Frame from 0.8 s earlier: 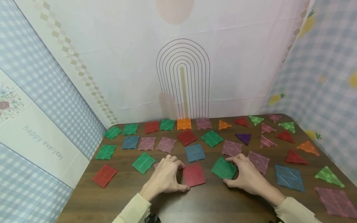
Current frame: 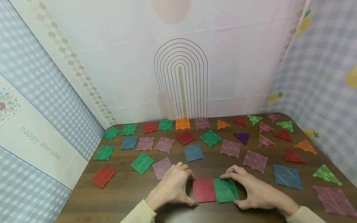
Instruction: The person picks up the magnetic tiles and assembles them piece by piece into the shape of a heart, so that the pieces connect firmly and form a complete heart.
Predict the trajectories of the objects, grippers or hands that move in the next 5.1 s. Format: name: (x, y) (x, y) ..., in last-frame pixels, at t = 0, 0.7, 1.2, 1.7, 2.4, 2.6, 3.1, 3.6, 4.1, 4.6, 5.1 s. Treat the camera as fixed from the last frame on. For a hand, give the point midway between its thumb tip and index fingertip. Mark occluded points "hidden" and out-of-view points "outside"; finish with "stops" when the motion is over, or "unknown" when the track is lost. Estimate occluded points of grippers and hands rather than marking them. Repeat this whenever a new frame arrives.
blue square magnetic tile: (193, 152) (193, 152) (194, 153) (196, 160) (203, 169) (202, 169) (203, 171) stops
pink square magnetic tile: (255, 161) (255, 161) (255, 161) (255, 161) (255, 161) (255, 161) (255, 161) (250, 169) (231, 170) (225, 173) (225, 173)
left hand: (197, 191) (191, 153) (191, 156) (192, 161) (198, 171) (198, 171) (199, 173) (201, 175) (201, 175) (201, 175) (178, 160)
right hand: (226, 189) (228, 189) (232, 186) (233, 186) (232, 186) (237, 171) (258, 158) (252, 167) (234, 168) (230, 173) (231, 170)

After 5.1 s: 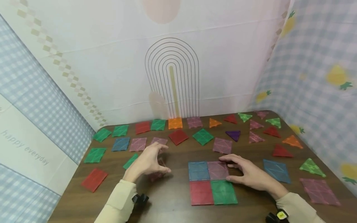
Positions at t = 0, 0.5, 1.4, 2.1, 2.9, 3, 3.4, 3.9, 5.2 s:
pink square magnetic tile: (158, 170) (157, 166) (183, 168) (184, 167) (189, 167) stops
pink square magnetic tile: (160, 142) (160, 142) (160, 142) (160, 142) (160, 143) (161, 143) (163, 147) (172, 161) (201, 190)
left hand: (171, 159) (164, 167) (187, 168) (185, 162) (163, 141) (163, 141) (164, 145) (174, 161) (195, 183)

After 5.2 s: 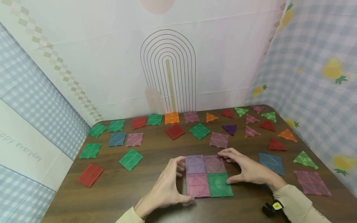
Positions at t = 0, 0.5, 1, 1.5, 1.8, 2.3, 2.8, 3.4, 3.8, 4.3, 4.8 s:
pink square magnetic tile: (195, 164) (195, 164) (198, 163) (199, 163) (197, 165) (198, 166) (196, 162) (186, 154) (179, 157) (184, 162) (183, 161)
left hand: (192, 177) (208, 183) (206, 184) (205, 178) (202, 163) (200, 161) (196, 156) (193, 158) (185, 158) (189, 161) (189, 162)
right hand: (223, 166) (220, 169) (214, 178) (213, 179) (213, 179) (212, 177) (211, 176) (212, 178) (209, 180) (210, 183) (209, 176)

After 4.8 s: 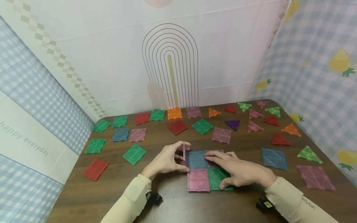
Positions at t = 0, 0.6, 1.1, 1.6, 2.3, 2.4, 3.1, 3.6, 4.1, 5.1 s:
pink square magnetic tile: (198, 180) (198, 180) (204, 181) (205, 178) (197, 167) (189, 166) (187, 181) (184, 177) (186, 175) (182, 178)
left hand: (192, 158) (199, 163) (208, 179) (210, 177) (205, 163) (198, 164) (192, 179) (189, 174) (180, 165) (182, 157)

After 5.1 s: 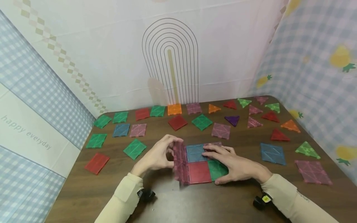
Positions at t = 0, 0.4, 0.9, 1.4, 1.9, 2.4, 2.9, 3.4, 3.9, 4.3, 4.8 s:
pink square magnetic tile: (221, 131) (221, 131) (221, 131) (221, 131) (220, 130) (217, 133) (195, 138) (195, 135) stops
green square magnetic tile: (202, 122) (202, 122) (202, 122) (202, 122) (202, 122) (202, 122) (202, 122) (202, 122) (201, 123) (218, 128) (220, 126)
left hand: (182, 152) (184, 149) (186, 157) stops
right hand: (209, 167) (209, 167) (208, 167) (206, 166) (223, 128) (219, 129) (197, 137) (208, 118) (208, 123) (218, 130) (226, 125)

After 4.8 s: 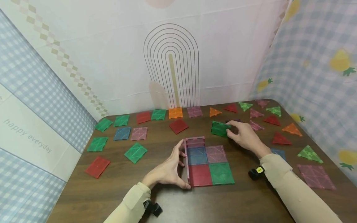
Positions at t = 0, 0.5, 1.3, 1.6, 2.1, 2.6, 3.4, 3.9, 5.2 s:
pink square magnetic tile: (187, 172) (188, 170) (188, 164) stops
green square magnetic tile: (221, 129) (217, 134) (213, 134) stops
red square magnetic tile: (178, 126) (178, 126) (178, 126) (178, 126) (179, 125) (170, 134) (190, 185) (199, 174) (199, 174)
left hand: (189, 161) (189, 159) (185, 153) (175, 134) (179, 127) (169, 137) (184, 187) (191, 179) (189, 155)
right hand: (227, 129) (220, 136) (223, 133) (228, 141) (228, 141) (229, 142) (224, 149) (224, 149) (267, 155)

